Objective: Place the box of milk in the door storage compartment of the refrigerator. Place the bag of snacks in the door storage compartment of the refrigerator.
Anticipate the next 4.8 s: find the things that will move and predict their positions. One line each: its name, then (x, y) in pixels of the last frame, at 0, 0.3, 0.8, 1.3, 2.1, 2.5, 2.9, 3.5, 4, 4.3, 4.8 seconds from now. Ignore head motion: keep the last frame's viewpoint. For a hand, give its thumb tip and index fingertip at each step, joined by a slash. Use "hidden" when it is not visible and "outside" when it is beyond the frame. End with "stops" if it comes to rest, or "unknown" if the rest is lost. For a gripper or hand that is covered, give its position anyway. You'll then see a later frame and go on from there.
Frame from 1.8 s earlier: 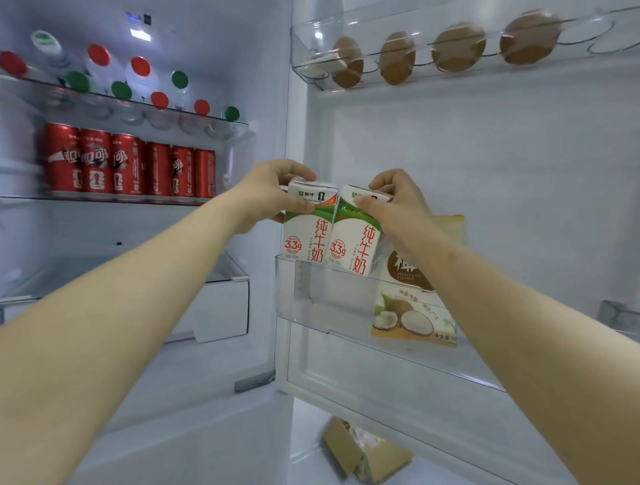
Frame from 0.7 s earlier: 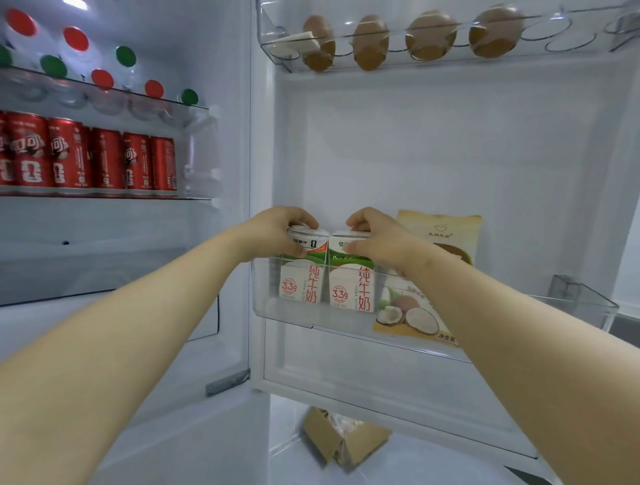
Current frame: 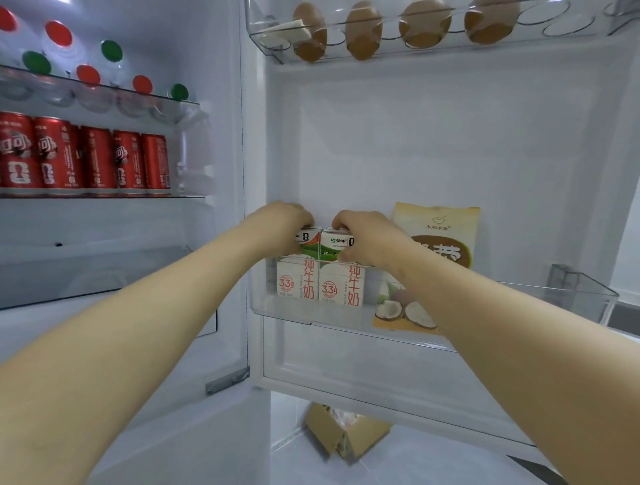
left hand: (305, 246)/(308, 231) (309, 239)/(312, 225) (297, 226)/(306, 214) (312, 253)/(318, 239) outside unknown
right hand: (338, 252)/(331, 224) (338, 250)/(325, 224) (338, 234)/(336, 216) (395, 250)/(396, 227) outside unknown

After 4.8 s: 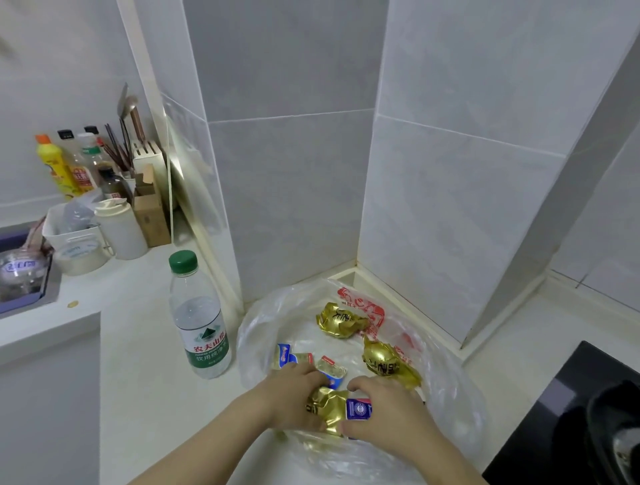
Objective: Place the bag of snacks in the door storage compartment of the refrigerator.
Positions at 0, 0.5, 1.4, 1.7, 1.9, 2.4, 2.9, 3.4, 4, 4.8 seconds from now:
gold foil snack packet: (328, 408) (324, 381) (304, 361) (293, 371) (296, 372) (288, 368) (290, 371) (276, 424) outside hidden
gold foil snack packet: (388, 362) (376, 358) (369, 358) (366, 357) (367, 355) (375, 340) (348, 360) (328, 388) outside hidden
left hand: (325, 422)/(330, 378) (324, 379)/(308, 365) (302, 328)/(291, 331) (310, 363)/(305, 348) (310, 359)/(300, 346) (300, 353)/(307, 356) (292, 344)/(308, 345) (281, 403)/(299, 389) outside unknown
right hand: (333, 420)/(339, 380) (371, 370)/(377, 330) (369, 368)/(376, 355) (365, 370)/(371, 358) (366, 366)/(373, 356) (367, 344)/(393, 329) (357, 354)/(362, 336) (314, 395)/(318, 353) outside unknown

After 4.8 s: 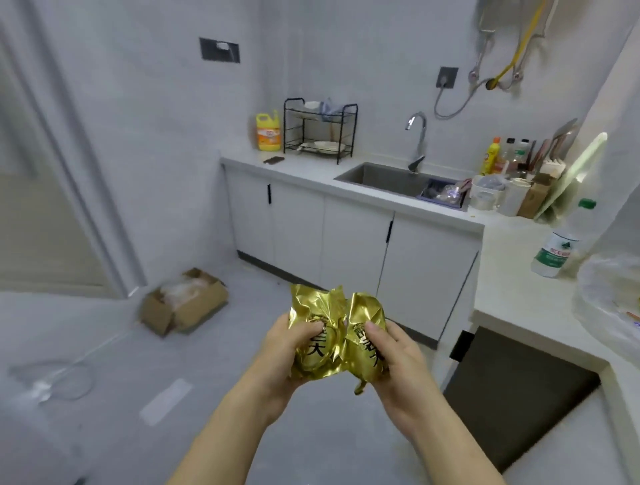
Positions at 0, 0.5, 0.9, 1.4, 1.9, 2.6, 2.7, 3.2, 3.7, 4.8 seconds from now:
gold foil snack packet: (317, 333) outside outside outside outside outside outside outside outside outside
gold foil snack packet: (364, 338) outside outside outside outside outside outside outside outside outside
left hand: (327, 322)/(333, 313) outside outside outside outside outside outside outside outside (83, 221)/(124, 208)
right hand: (362, 324)/(350, 321) outside outside outside outside outside outside outside outside (130, 274)/(170, 237)

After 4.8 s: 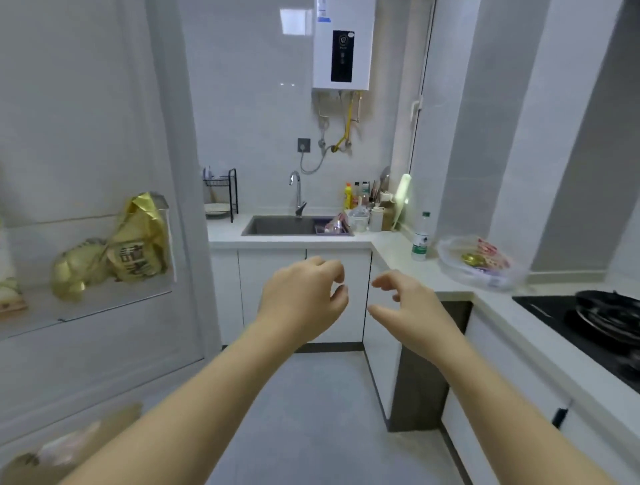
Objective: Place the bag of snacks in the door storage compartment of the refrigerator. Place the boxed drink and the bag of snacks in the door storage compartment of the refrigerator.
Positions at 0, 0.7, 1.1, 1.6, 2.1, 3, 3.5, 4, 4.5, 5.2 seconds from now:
left hand: (350, 272)/(347, 262) (451, 274)/(447, 273) (451, 261)/(450, 260) (453, 244)/(453, 245) (461, 246)/(461, 247) (478, 261)/(483, 254) (473, 261)/(482, 257) (477, 257)/(477, 252) (477, 261)/(476, 258) (471, 261)/(467, 261)
right hand: (366, 298)/(365, 273) (477, 286)/(473, 276) (475, 276)/(475, 271) (463, 254)/(463, 252) (476, 256)/(474, 254) (486, 253)/(485, 247) (487, 256)/(487, 250) (486, 263)/(484, 265) (477, 275)/(484, 275) (489, 277)/(493, 268)

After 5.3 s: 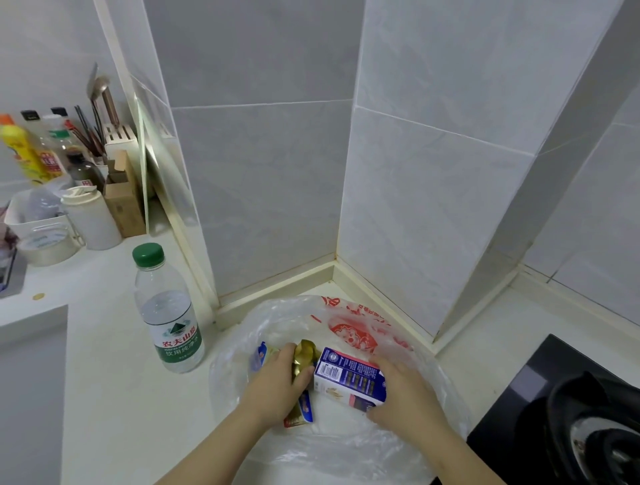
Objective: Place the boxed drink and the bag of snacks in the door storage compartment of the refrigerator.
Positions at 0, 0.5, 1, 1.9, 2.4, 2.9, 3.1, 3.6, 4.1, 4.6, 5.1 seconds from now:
gold foil snack packet: (303, 358) (290, 343) (303, 353) (256, 414) outside hidden hidden hidden hidden hidden hidden
blue and white capped drink carton: (351, 380) (348, 358) (347, 392) (303, 436) outside hidden hidden hidden hidden hidden hidden
left hand: (312, 358)/(304, 346) (298, 333)/(287, 325) (301, 324)/(297, 328) (258, 384)/(254, 377) outside unknown
right hand: (354, 405)/(362, 354) (358, 353)/(384, 319) (370, 337)/(339, 349) (297, 394)/(292, 378) outside unknown

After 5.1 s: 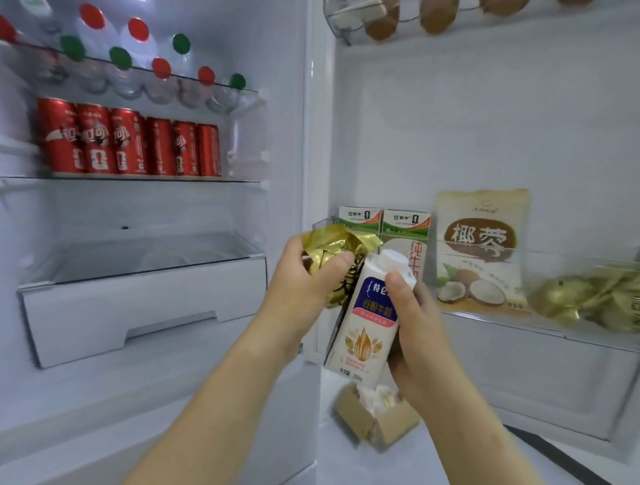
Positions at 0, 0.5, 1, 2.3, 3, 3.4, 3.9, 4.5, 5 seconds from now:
gold foil snack packet: (338, 260) (339, 146) (308, 175) (394, 154) (392, 239) (399, 255) (402, 263) stops
blue and white capped drink carton: (369, 320) (416, 154) (378, 218) (369, 247) (369, 247) (369, 247) (369, 247) (369, 247) hidden
left hand: (347, 250)/(334, 233) (351, 119)/(326, 119) (315, 157)/(311, 157) (405, 150)/(385, 125) (356, 192)/(369, 196) (358, 195)/(371, 196) (362, 203)/(370, 202) (397, 244)/(398, 234) outside/(628, 457)
right hand: (385, 279)/(371, 261) (404, 110)/(411, 115) (349, 186)/(363, 178) (412, 137)/(398, 149) (391, 218)/(393, 210) (380, 221)/(392, 234) (382, 197)/(390, 206) (448, 253)/(450, 228) outside

